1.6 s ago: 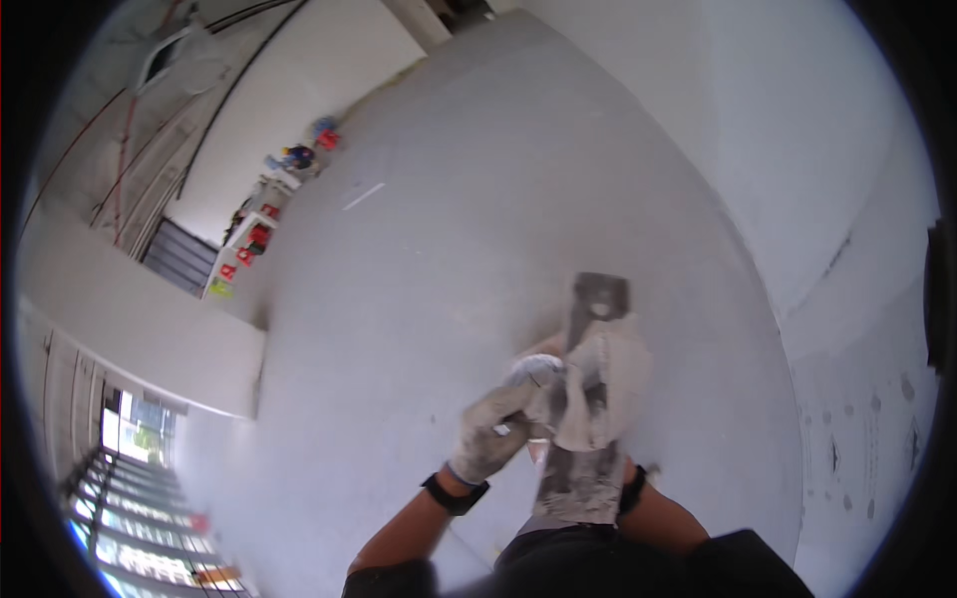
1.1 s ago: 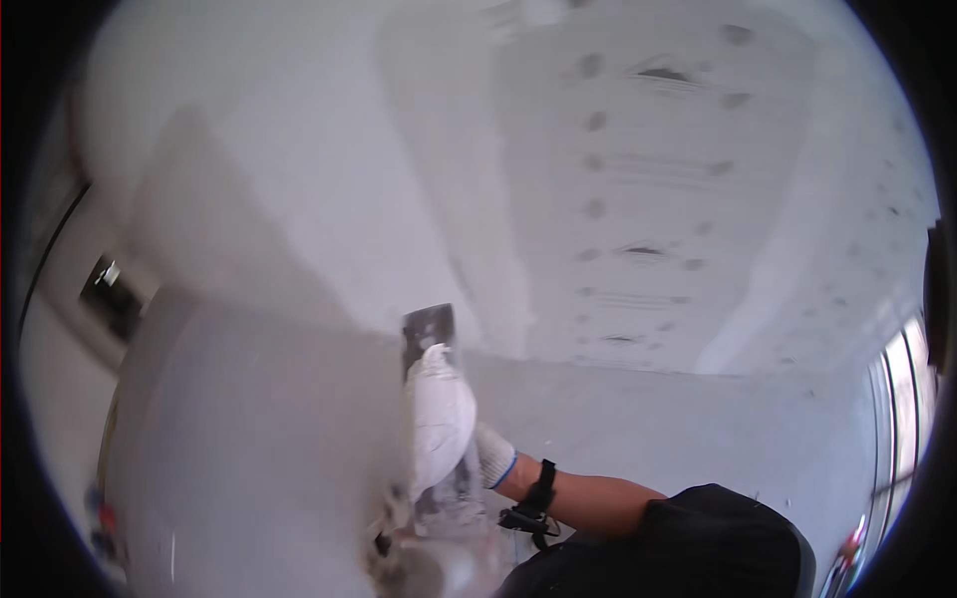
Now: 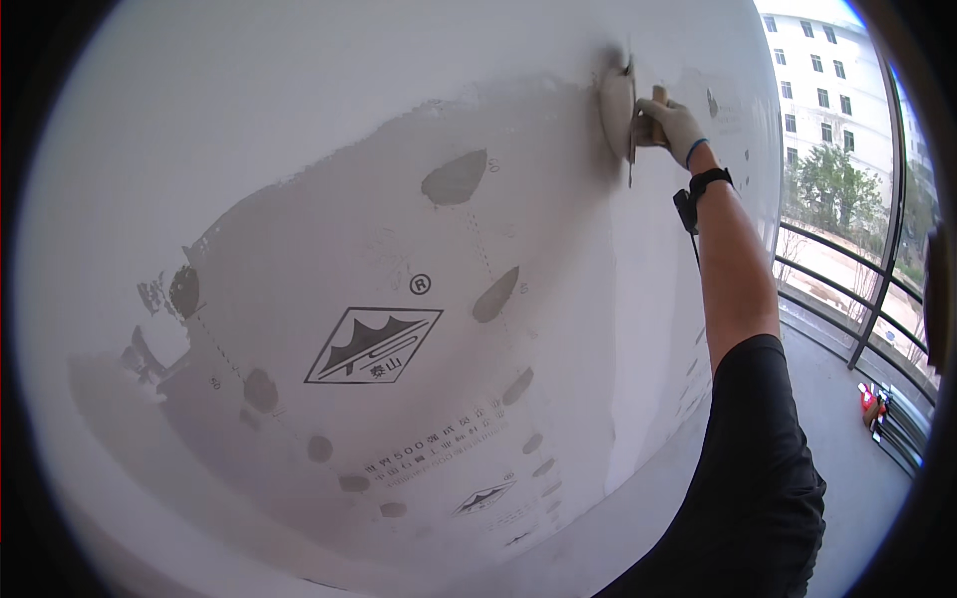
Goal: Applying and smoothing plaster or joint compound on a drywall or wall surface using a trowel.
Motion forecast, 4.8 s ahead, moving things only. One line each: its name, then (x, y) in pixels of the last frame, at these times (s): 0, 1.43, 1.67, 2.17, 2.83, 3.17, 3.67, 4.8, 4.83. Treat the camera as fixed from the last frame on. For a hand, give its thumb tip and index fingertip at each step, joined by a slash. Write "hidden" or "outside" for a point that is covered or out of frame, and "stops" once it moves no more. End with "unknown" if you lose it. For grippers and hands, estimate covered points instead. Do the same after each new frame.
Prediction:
rectangular plastering trowel: (632, 120) (127, 536) outside outside (542, 469) (536, 286) (99, 526) outside outside
right hand: (648, 96)/(643, 103) (111, 522)/(123, 521) unknown

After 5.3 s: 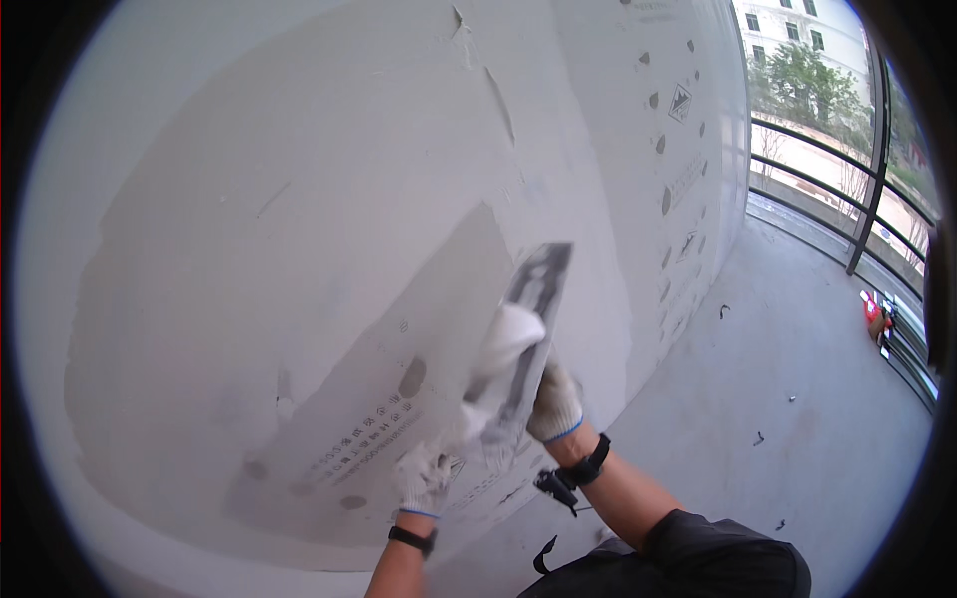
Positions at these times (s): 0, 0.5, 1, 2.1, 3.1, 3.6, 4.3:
rectangular plastering trowel: (520, 347) (533, 131) (166, 187) outside (536, 339) (106, 361) (312, 589)
metal putty knife: (468, 432) (434, 511) (415, 552) outside outside outside outside
left hand: (450, 462)/(442, 448) (401, 593)/(393, 589) (432, 589)/(430, 579) outside outside outside outside
right hand: (535, 344)/(509, 337) (575, 120)/(569, 130) (138, 159)/(168, 149) outside/(230, 594) (557, 333)/(562, 334) (97, 366)/(112, 341) (298, 587)/(301, 582)

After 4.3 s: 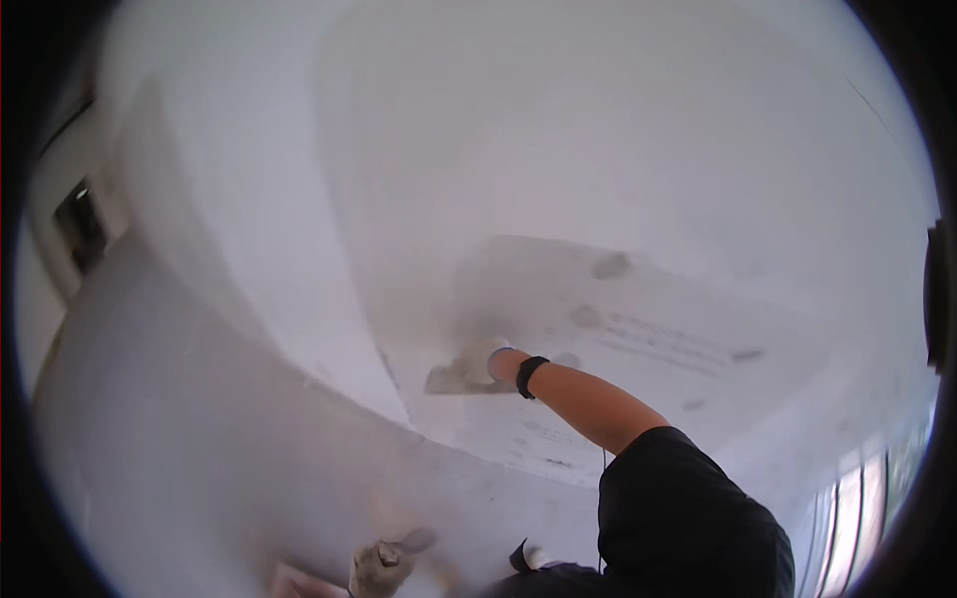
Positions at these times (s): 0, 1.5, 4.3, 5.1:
rectangular plastering trowel: (476, 377) (814, 310) (700, 88) (454, 242)
metal putty knife: (410, 543) hidden (428, 432) (339, 461)
left hand: (413, 554)/(406, 555) (498, 427)/(495, 415) (428, 475)/(420, 479) (340, 520)/(326, 518)
right hand: (467, 363)/(466, 360) (830, 322)/(826, 322) (733, 109)/(734, 117) (438, 270)/(419, 252)

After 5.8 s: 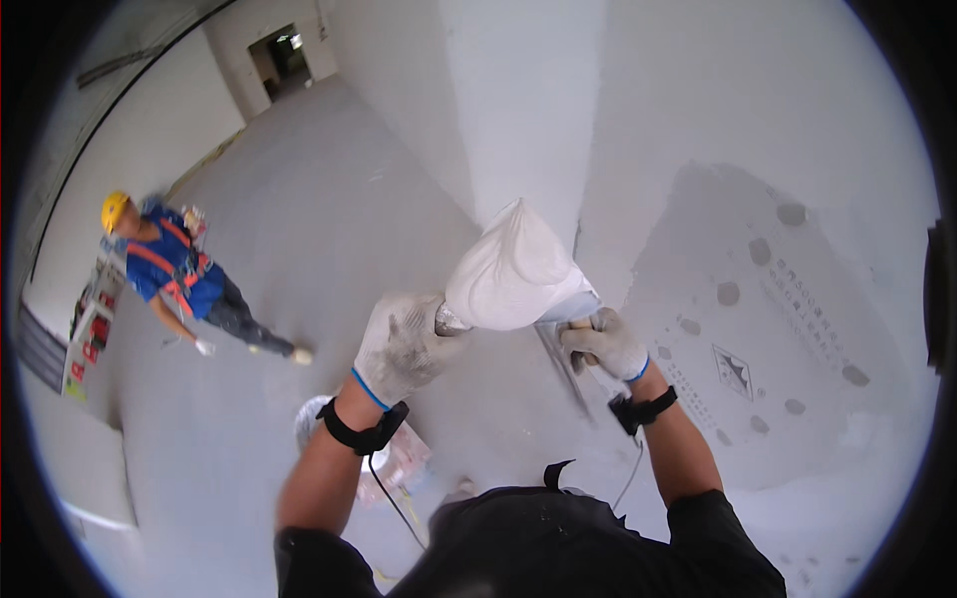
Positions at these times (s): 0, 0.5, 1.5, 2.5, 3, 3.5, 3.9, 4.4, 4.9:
rectangular plastering trowel: (565, 366) (496, 369) (541, 380) (673, 465) (861, 405) hidden (181, 246) (377, 345) (431, 434)
metal putty knife: (511, 284) (533, 366) (513, 347) hidden hidden (345, 300) (238, 286) (200, 330) (216, 382)
left hand: (470, 336)/(460, 327) (457, 303)/(488, 265) (541, 290)/(565, 258) (198, 327)/(200, 319) (284, 354)/(284, 348) (305, 323)/(299, 322) (221, 320)/(224, 312) (189, 359)/(189, 359) (207, 394)/(208, 394)
right hand: (571, 334)/(566, 333) (494, 367)/(468, 345) (544, 381)/(534, 346) (674, 472)/(677, 465) (867, 428)/(862, 428) unknown

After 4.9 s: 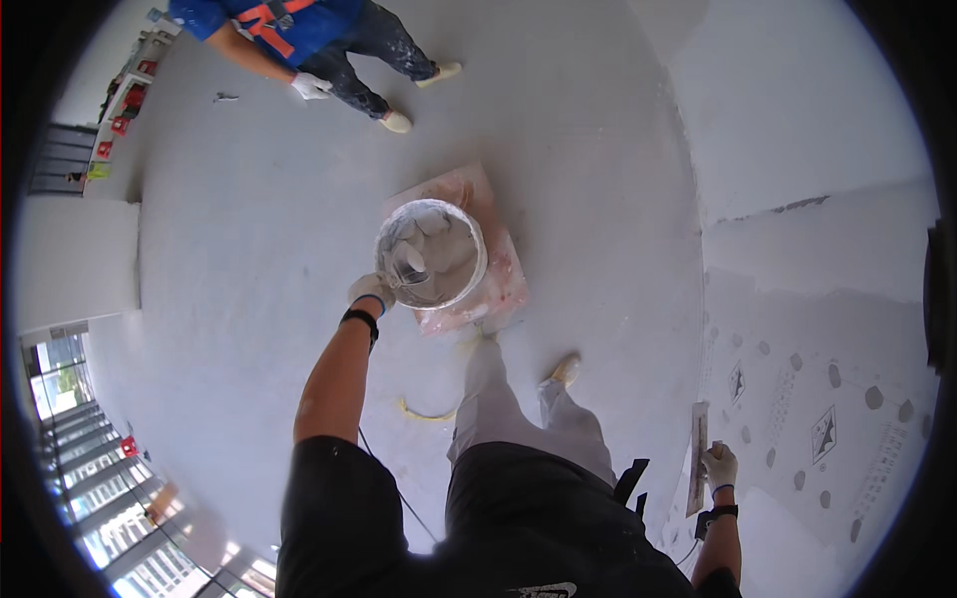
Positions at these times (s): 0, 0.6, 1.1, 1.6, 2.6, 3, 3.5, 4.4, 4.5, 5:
rectangular plastering trowel: (698, 457) (625, 526) (622, 490) (506, 284) (422, 254) (369, 294) (596, 292) (750, 490) (751, 494) (751, 483)
metal putty knife: (405, 266) (438, 272) (449, 254) (418, 232) (339, 322) (280, 323) (327, 336) (519, 359) (550, 387) (531, 265)
left hand: (391, 288)/(386, 281) (432, 279)/(429, 280) (444, 267)/(445, 266) (394, 261)/(391, 256) (312, 353)/(312, 330) (306, 366)/(300, 373) (335, 390)/(326, 385) (471, 423)/(462, 395) (500, 439)/(494, 427) (497, 326)/(487, 327)
right hand: (704, 454)/(709, 456) (633, 530)/(637, 533) (633, 496)/(636, 500) (514, 288)/(503, 287) (432, 239)/(402, 226) (381, 279)/(345, 275) (612, 311)/(575, 296) (728, 390)/(704, 363) (731, 385)/(708, 359) (751, 489)/(761, 470)

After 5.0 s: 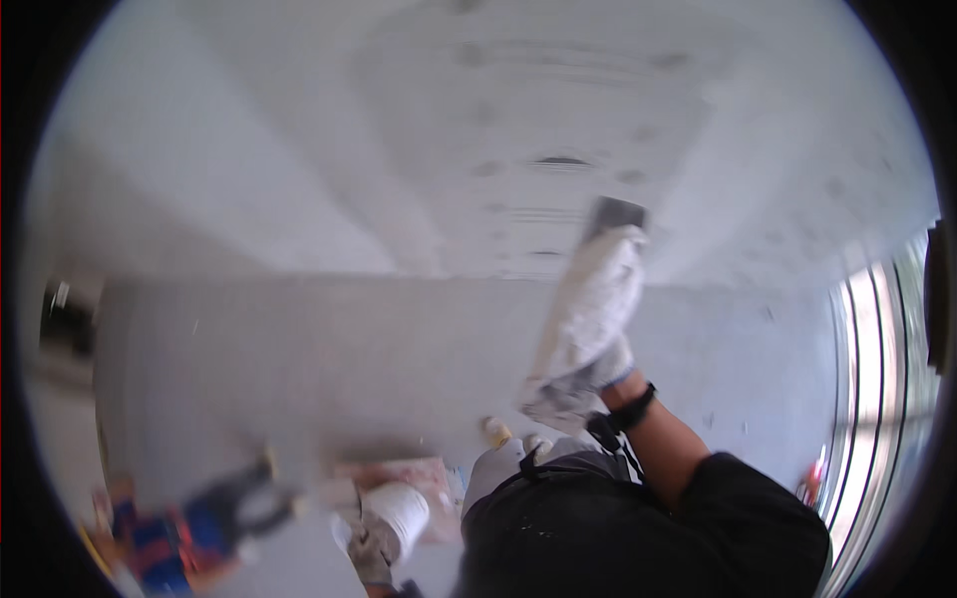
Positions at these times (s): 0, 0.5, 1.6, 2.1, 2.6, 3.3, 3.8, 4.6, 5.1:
rectangular plastering trowel: (586, 314) (621, 326) (738, 59) (699, 199) (532, 334) outside hidden (260, 506) (254, 492)
metal putty knife: (338, 501) hidden hidden (299, 549) (294, 550) (285, 552) (256, 517) (146, 506) (211, 478)
left hand: (374, 532)/(371, 538) (330, 531)/(333, 524) (332, 577)/(341, 569) outside outside (307, 544)/(302, 541) (268, 556)/(255, 550) (176, 542)/(162, 519) (202, 492)/(188, 478)
right hand: (596, 311)/(571, 300) (630, 322)/(618, 304) (786, 69)/(778, 69) (721, 181)/(681, 141) (535, 339)/(539, 326) outside unknown

